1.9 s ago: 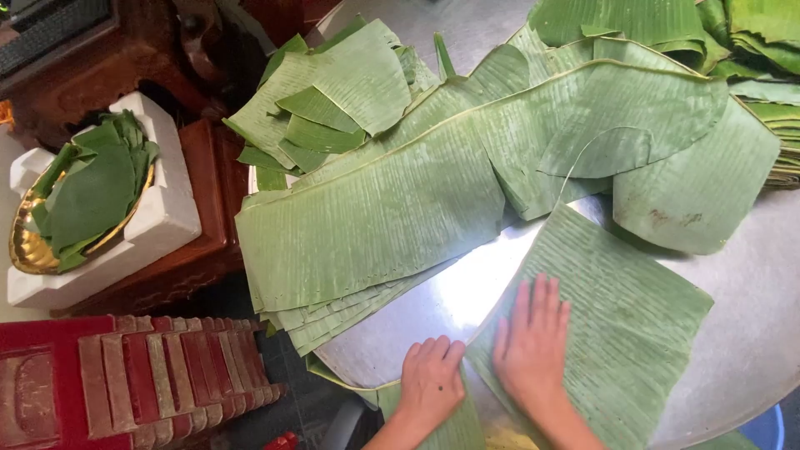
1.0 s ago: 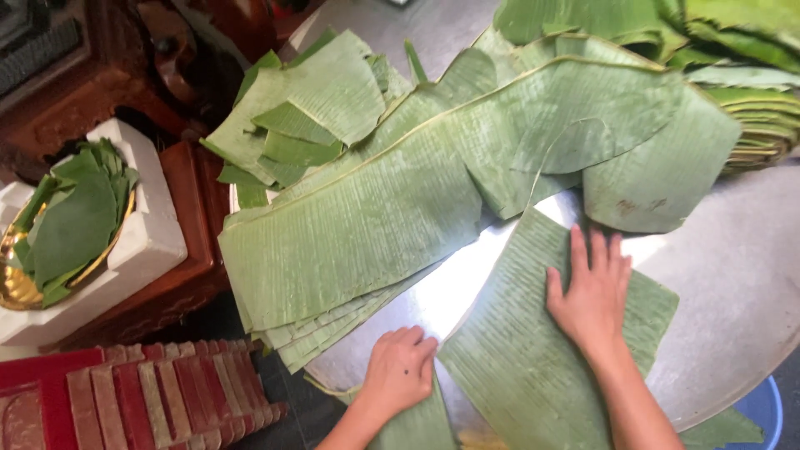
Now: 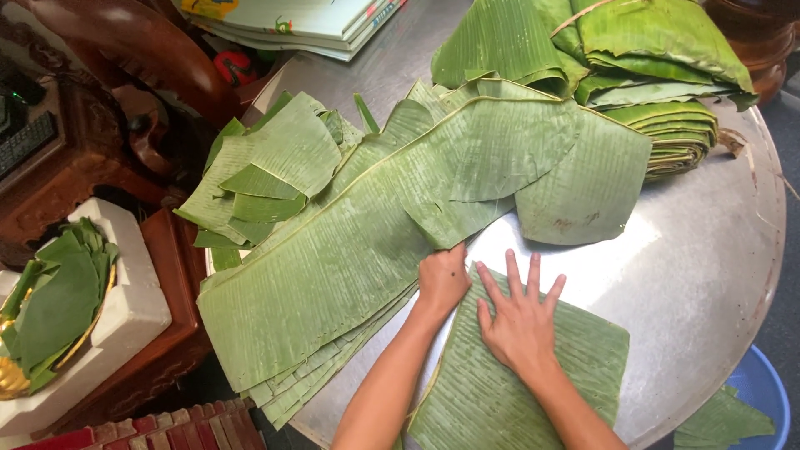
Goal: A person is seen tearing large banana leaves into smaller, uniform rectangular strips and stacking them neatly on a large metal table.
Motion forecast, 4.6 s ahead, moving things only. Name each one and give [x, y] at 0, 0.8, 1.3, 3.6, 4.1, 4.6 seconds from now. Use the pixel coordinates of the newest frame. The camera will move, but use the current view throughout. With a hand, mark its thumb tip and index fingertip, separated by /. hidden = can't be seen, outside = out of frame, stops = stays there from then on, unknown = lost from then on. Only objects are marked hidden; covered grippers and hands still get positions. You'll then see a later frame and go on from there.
broad banana leaf piece: [525, 375] [509, 374] [495, 382] hidden [718, 414] [757, 416]
rectangular banana leaf piece: hidden outside outside [537, 434] [653, 379] [645, 428]
square banana leaf piece: hidden hidden hidden [339, 323] [422, 310] [407, 330]
left hand: [462, 263]/[460, 261] [403, 293]/[399, 298] [326, 346]/[327, 357] [614, 310]/[594, 312] [562, 292]/[574, 273] [529, 359]/[523, 374]
right hand: [479, 301]/[478, 262] [461, 357]/[461, 314] [456, 364]/[457, 314] unknown

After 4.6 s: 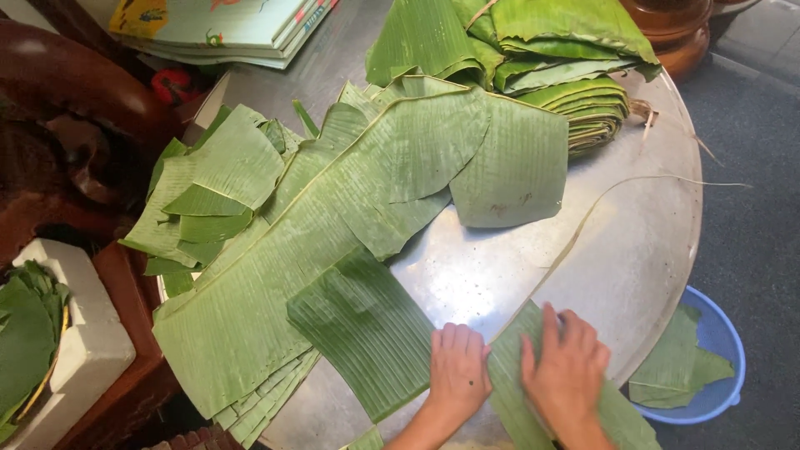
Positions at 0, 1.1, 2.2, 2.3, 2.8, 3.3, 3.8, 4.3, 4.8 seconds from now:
rectangular banana leaf piece: [569, 394] [593, 407] hidden hidden hidden hidden hidden hidden hidden
short pale banana leaf strip: hidden [489, 422] [344, 213] stops
square banana leaf piece: [362, 331] [352, 340] [305, 390] [306, 388] [345, 380] outside [416, 386] [414, 381] [431, 380]
narrow banana leaf strip with trailing rib: hidden hidden hidden hidden outside [426, 436] [468, 393] [530, 388] [528, 360]
left hand: [481, 343]/[476, 358] [453, 287]/[452, 302] [387, 403]/[394, 400] [379, 424]/[383, 433] outside outside [427, 340]/[422, 340] [471, 418]/[473, 367] [484, 440]/[493, 390]
right hand: [529, 339]/[552, 309] [499, 352]/[493, 310] [382, 284]/[362, 260] [390, 369]/[347, 370] [403, 425]/[385, 411] outside [500, 337]/[514, 358] [517, 338]/[534, 350] [517, 284]/[530, 296]

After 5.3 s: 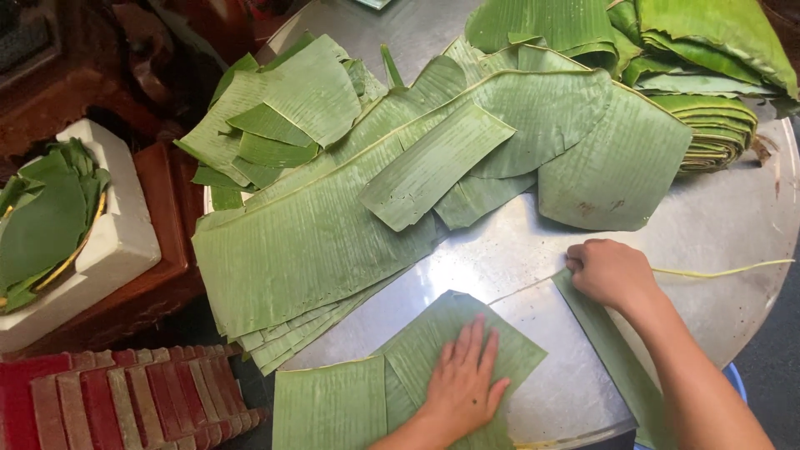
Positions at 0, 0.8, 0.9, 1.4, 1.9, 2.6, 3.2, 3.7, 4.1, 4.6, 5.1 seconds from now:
square banana leaf piece: [462, 356] [475, 362] [460, 364] [510, 375] [547, 392] [545, 399] [571, 398] [617, 379] [548, 242] [463, 76] [435, 195]
narrow banana leaf strip with trailing rib: [612, 350] [650, 288] [654, 357] stops
wide banana leaf strip: hidden hidden hidden [437, 405] [470, 401] [456, 403] [465, 395] [474, 387] [487, 358] [473, 379] [460, 400]
left hand: [510, 385]/[498, 336] [490, 417]/[510, 368] [475, 411]/[499, 361] [468, 318]/[465, 317] [500, 317]/[511, 309] [486, 318]/[499, 318] [449, 325]/[477, 311] [452, 324]/[474, 319] [468, 325]/[476, 316] [472, 321]/[476, 311] [484, 289]/[489, 291]
right hand: [584, 270]/[584, 278] [533, 249]/[536, 216] [511, 314]/[525, 283] [531, 331]/[518, 312] [534, 313]/[539, 310] [557, 338]/[551, 334] [560, 323]/[556, 321] [616, 307]/[625, 313] unknown

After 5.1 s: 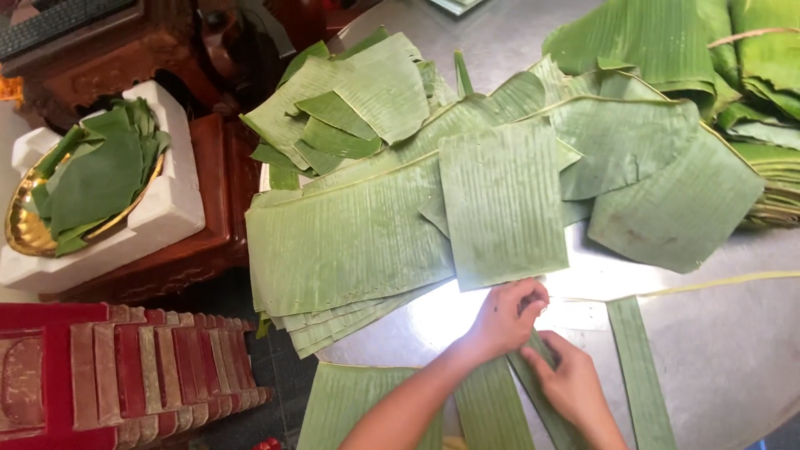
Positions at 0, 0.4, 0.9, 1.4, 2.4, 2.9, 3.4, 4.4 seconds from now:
narrow banana leaf strip with trailing rib: [640, 373] [640, 373] [640, 373] [640, 373] [623, 350] hidden hidden [543, 103]
narrow banana leaf strip: [544, 387] [536, 358] [610, 375] [606, 384] [725, 394] hidden hidden hidden
wide banana leaf strip: [491, 406] [491, 408] [451, 402] [542, 357] [690, 385] hidden hidden [390, 103]
long banana leaf section: [356, 406] [356, 406] [355, 388] [386, 387] [378, 377] [351, 354] [347, 340] [464, 358]
left hand: [536, 301]/[541, 304] [494, 341]/[487, 349] [445, 335]/[452, 336] [505, 266]/[502, 276] [415, 294]/[412, 307] [428, 302]/[430, 303] [433, 304]/[432, 307] [444, 285]/[440, 272]
right hand: [528, 348]/[533, 351] [529, 329]/[527, 339] [553, 351]/[537, 346] [575, 308]/[560, 298] [694, 345]/[685, 314] unknown

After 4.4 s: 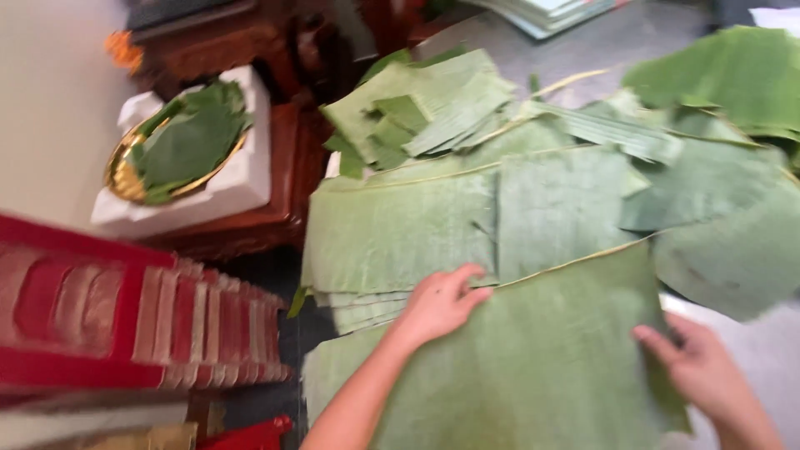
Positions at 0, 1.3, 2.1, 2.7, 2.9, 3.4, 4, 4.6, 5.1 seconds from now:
long banana leaf section: [500, 369] [551, 391] [564, 406] [553, 407] [550, 406] [553, 400] [552, 389] [518, 405] [558, 437]
square banana leaf piece with ragged edge: hidden hidden hidden hidden hidden hidden hidden [712, 415] outside
left hand: [488, 295]/[485, 283] outside/[575, 404] outside/[579, 414] outside/[572, 404] outside/[565, 402] outside/[567, 399] outside/[578, 400] outside/[588, 449] [640, 418]/[628, 415]
right hand: [638, 333]/[630, 329] outside outside outside outside outside outside outside [761, 417]/[784, 385]

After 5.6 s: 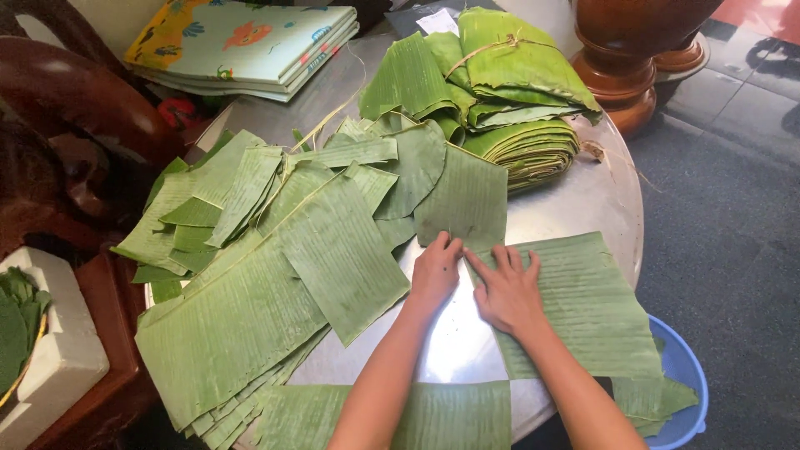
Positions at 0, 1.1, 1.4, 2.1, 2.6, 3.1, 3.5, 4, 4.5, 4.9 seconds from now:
long banana leaf section: [406, 419] [406, 419] [406, 419] [406, 419] [406, 419] [406, 419] [385, 422] [346, 396] [379, 330] [336, 344]
square banana leaf piece with ragged edge: [569, 306] [553, 300] [554, 298] [556, 304] [556, 302] [558, 303] [575, 308] [710, 367] [635, 373] hidden
left hand: [459, 253]/[455, 256] [425, 281]/[432, 280] [409, 298]/[416, 295] [464, 308]/[472, 301] [426, 344]/[439, 348] [391, 350]/[402, 354] [437, 378]/[432, 379] [401, 395]/[408, 386] [464, 390]/[462, 363] [422, 373]/[395, 337]
right hand: [480, 288]/[468, 256] [482, 315]/[463, 285] [482, 313]/[463, 285] [487, 320]/[474, 290] [488, 321]/[476, 288] [489, 322]/[480, 290] [514, 359]/[516, 311] [666, 383]/[686, 358] [489, 404]/[480, 376] [455, 405]/[440, 385]

